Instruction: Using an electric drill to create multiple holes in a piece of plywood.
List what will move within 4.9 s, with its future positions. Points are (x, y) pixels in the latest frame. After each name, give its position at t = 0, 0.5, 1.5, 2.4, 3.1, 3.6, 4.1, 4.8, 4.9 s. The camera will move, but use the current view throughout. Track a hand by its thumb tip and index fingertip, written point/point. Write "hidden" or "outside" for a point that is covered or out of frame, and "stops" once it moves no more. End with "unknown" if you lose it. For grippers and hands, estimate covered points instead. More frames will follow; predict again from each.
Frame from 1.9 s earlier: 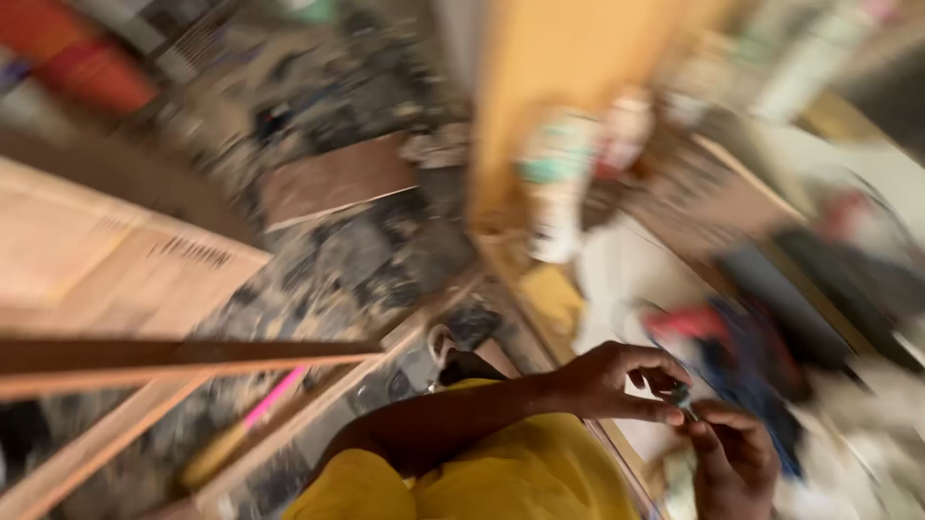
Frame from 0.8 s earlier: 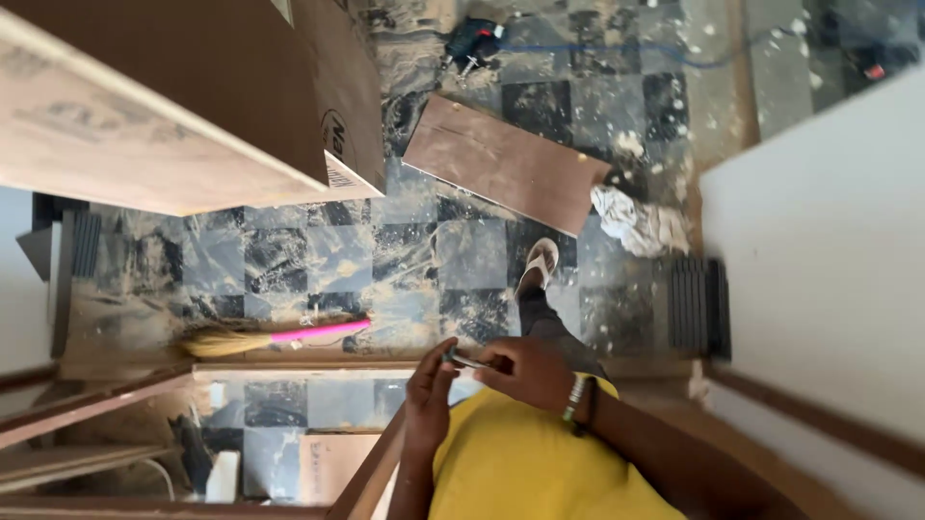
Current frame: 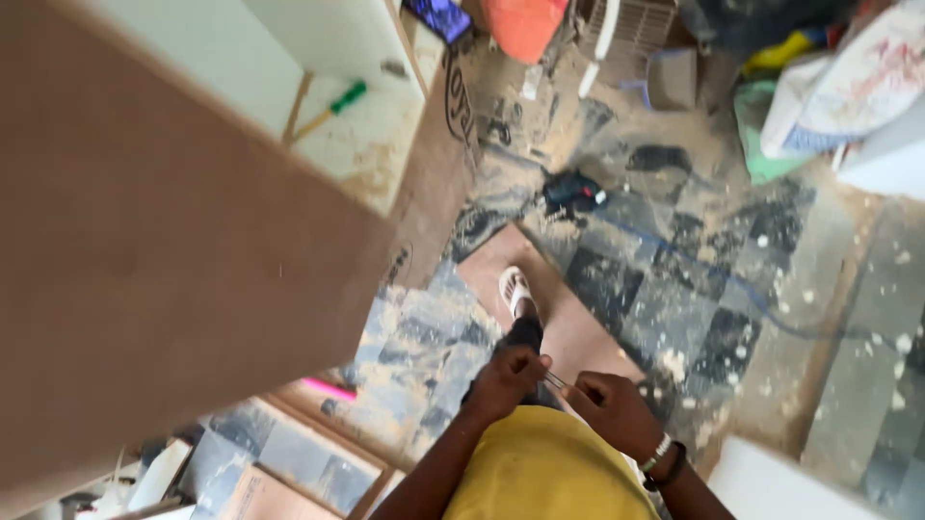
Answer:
dark green corded electric drill: (571, 192) (571, 192) (571, 192) (571, 192) (571, 192) (572, 191) (580, 177) (551, 224) (544, 231)
blue-tipped hinge boring bit: (554, 380) (582, 175) (528, 225) (523, 234) (511, 253) (505, 243) stops
thin drill bit: hidden hidden (519, 200) (519, 200) (519, 200) hidden hidden (500, 199) (495, 205)
left hand: (548, 361)/(537, 379) (579, 166)/(575, 172) (529, 228)/(524, 237) (523, 237)/(522, 242) (508, 256)/(506, 258) (543, 220)/(546, 227) (549, 184)/(556, 189) (517, 211)/(526, 214) (513, 221)/(519, 223)
right hand: (564, 388)/(589, 407) (585, 197)/(611, 207) (572, 207)/(573, 213) (560, 202)/(554, 209) (584, 191)/(583, 170) (587, 199)/(592, 193) (585, 176)/(586, 164) (560, 237)/(562, 238) (554, 238)/(553, 243)

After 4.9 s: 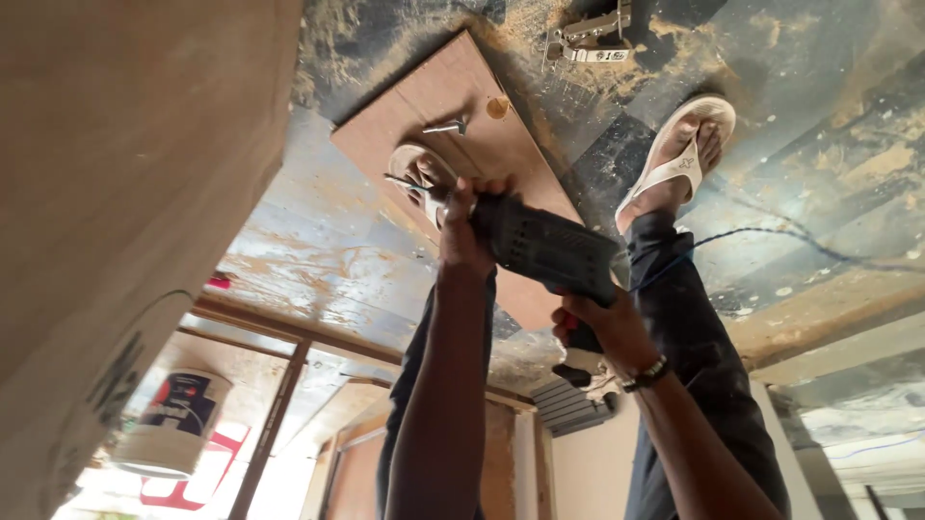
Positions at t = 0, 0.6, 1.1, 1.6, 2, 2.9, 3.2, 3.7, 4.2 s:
dark green corded electric drill: (546, 248) (638, 194) (688, 188) (673, 181) (636, 197) (629, 213) (601, 234) (573, 337) (600, 420)
blue-tipped hinge boring bit: (449, 124) (449, 124) (449, 124) (455, 135) (494, 114) (508, 129) (488, 159) (493, 204) (552, 277)
thin drill bit: (400, 181) (495, 102) (568, 92) (624, 84) (624, 84) (624, 84) (624, 84) (624, 84) hidden
left hand: (465, 183)/(481, 189) (525, 103)/(545, 113) (568, 108)/(568, 106) (446, 135)/(439, 123) (504, 120)/(510, 116) (511, 125)/(524, 125) (490, 154)/(499, 159) (485, 196)/(492, 205) (534, 261)/(541, 273)
right hand: (565, 300)/(559, 295) (649, 255)/(633, 248) (679, 249)/(669, 245) (676, 253)/(664, 245) (643, 259)/(638, 247) (619, 267)/(621, 249) (598, 292)/(621, 267) (581, 399)/(609, 343) (573, 460)/(610, 401)

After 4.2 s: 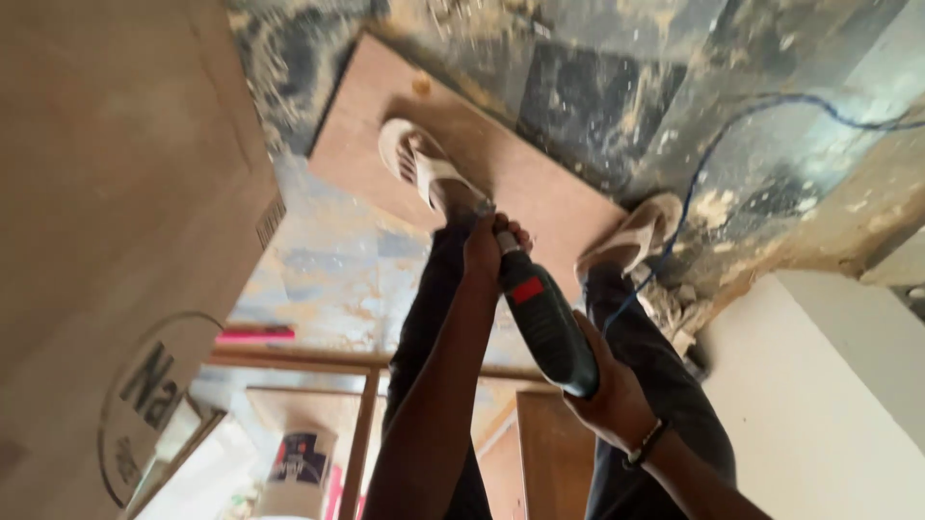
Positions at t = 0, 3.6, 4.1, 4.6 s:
dark green corded electric drill: (546, 321) hidden (524, 212) (525, 212)
right hand: (566, 384)/(581, 312) (611, 204)/(610, 199) stops

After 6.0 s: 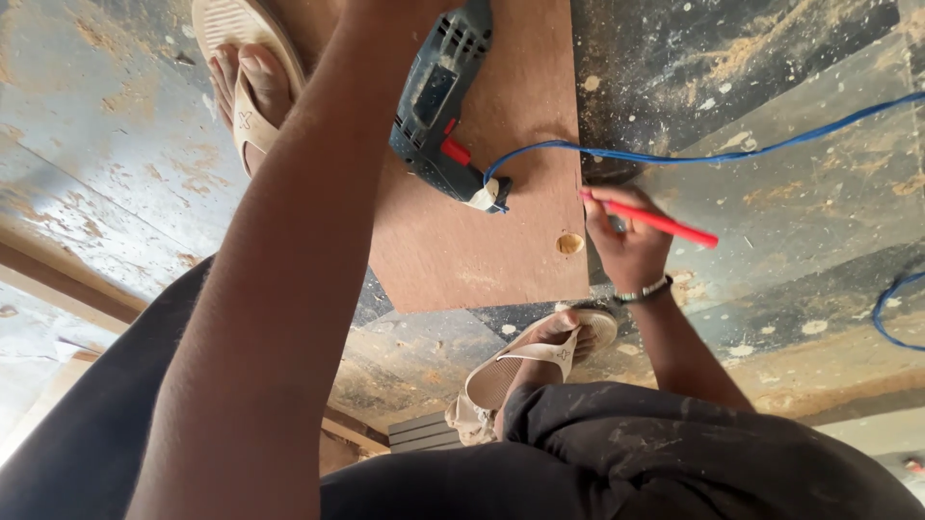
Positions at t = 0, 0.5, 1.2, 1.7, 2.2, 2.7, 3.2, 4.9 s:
dark green corded electric drill: (439, 114) (444, 119) (416, 115) (417, 112) (420, 113) (422, 116) (423, 110) (539, 209)
blue-tipped hinge boring bit: hidden hidden outside outside outside outside outside (806, 3)
red marker pen: (650, 218) (740, 160) outside outside outside outside outside hidden
right hand: (590, 201)/(593, 188) (640, 143)/(658, 127) outside outside outside outside outside outside

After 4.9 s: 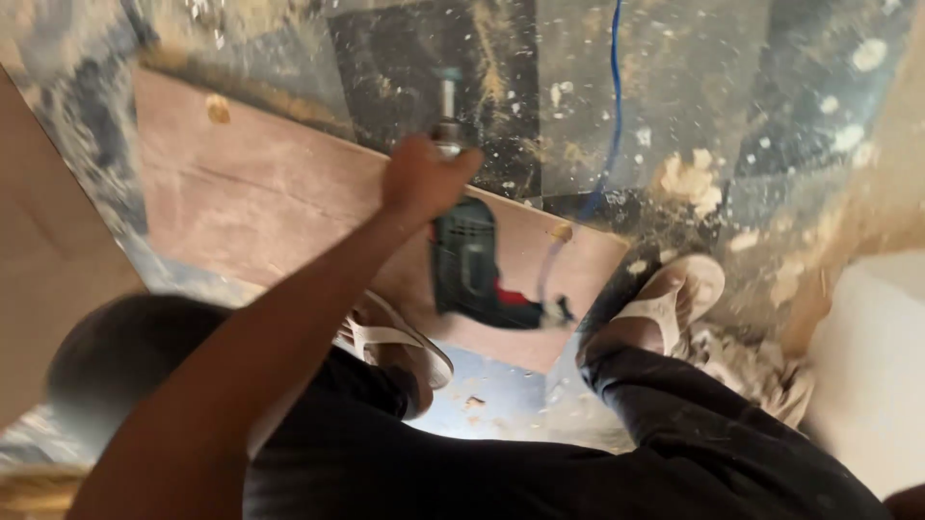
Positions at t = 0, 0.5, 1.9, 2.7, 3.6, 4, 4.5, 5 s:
dark green corded electric drill: (467, 260) (539, 379) (533, 344) (534, 336) (531, 329) (533, 323) (536, 282) (544, 260)
blue-tipped hinge boring bit: (449, 90) (509, 234) (522, 218) (523, 215) (521, 212) (521, 210) (514, 210) (526, 196)
left hand: (476, 157)/(451, 177) (538, 273)/(533, 276) (531, 246)/(532, 268) (525, 238)/(528, 255) (522, 235)/(526, 252) (519, 229)/(525, 252) (585, 341)/(577, 332) (567, 326)/(555, 319)
right hand: (802, 381)/(809, 223) (586, 475)/(580, 358) (549, 437)/(573, 318) (559, 424)/(569, 307) (562, 420)/(569, 299) (563, 414)/(570, 298) (560, 414)/(590, 356) (581, 362)/(578, 282)

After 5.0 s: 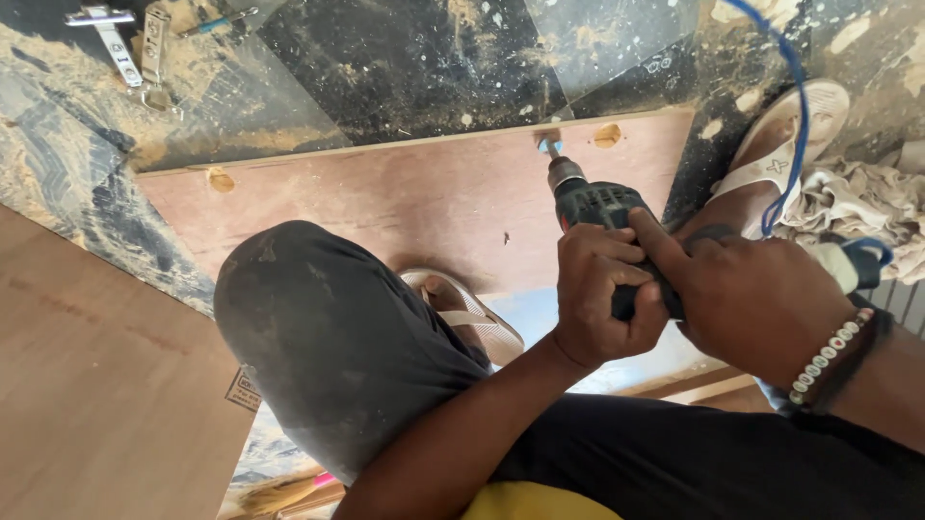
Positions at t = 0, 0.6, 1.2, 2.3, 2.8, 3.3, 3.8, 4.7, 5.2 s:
dark green corded electric drill: (600, 209) (594, 211) (621, 245) (621, 249) (622, 244) (617, 245) (618, 246) (628, 274) (623, 260)
blue-tipped hinge boring bit: (551, 147) (544, 156) (540, 150) (549, 151) (546, 149) (547, 150) (549, 150) (553, 174) (550, 160)
left hand: (656, 280)/(639, 278) (656, 262)/(639, 264) (546, 178)/(573, 189) (564, 172)/(590, 187) (563, 166)/(590, 183) (564, 167)/(587, 184) (563, 170)/(587, 186) (571, 195)/(596, 208) (566, 183)/(594, 198)
right hand: (682, 296)/(648, 211) (664, 316)/(651, 208) (679, 333)/(656, 208) (688, 322)/(647, 204) (689, 322)/(648, 198) (683, 320)/(647, 199) (686, 324)/(647, 201) (694, 356)/(658, 233) (688, 344)/(653, 221)

